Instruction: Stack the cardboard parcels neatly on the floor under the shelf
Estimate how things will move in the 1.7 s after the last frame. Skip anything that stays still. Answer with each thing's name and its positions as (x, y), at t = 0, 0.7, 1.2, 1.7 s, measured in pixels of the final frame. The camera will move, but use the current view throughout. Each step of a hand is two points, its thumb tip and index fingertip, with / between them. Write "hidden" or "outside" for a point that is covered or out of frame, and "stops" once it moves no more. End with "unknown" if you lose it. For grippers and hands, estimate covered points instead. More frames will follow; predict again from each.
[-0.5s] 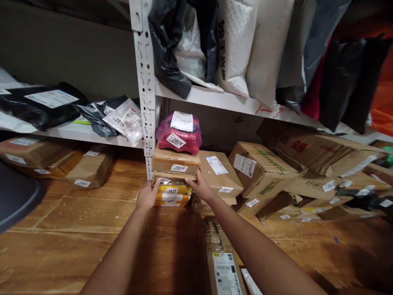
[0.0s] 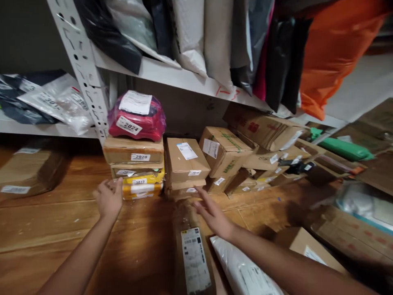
cardboard box with green print: (224, 153) (240, 153) (232, 152) (254, 193)
left hand: (121, 180)/(113, 183) (213, 205)/(200, 193) (203, 195)/(193, 190) (211, 181)/(216, 181)
right hand: (195, 202)/(193, 187) (236, 179)/(252, 163) (227, 154)/(243, 148) unknown

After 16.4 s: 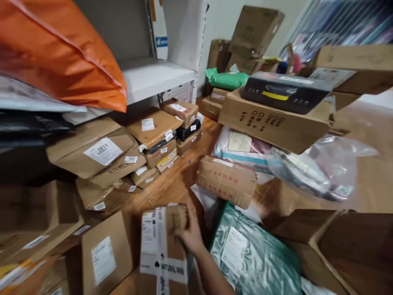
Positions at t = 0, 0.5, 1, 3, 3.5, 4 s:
cardboard box with white printed tape: (165, 250) (146, 217) (148, 222) stops
cardboard box with red tape and print: (226, 181) (220, 188) (217, 185) (178, 198) stops
cardboard box labelled 3011: (91, 147) (91, 147) (91, 147) (91, 147) (82, 159) (70, 177)
right hand: (175, 229)/(186, 204) (204, 182)/(207, 173) (225, 200)/(227, 191) unknown

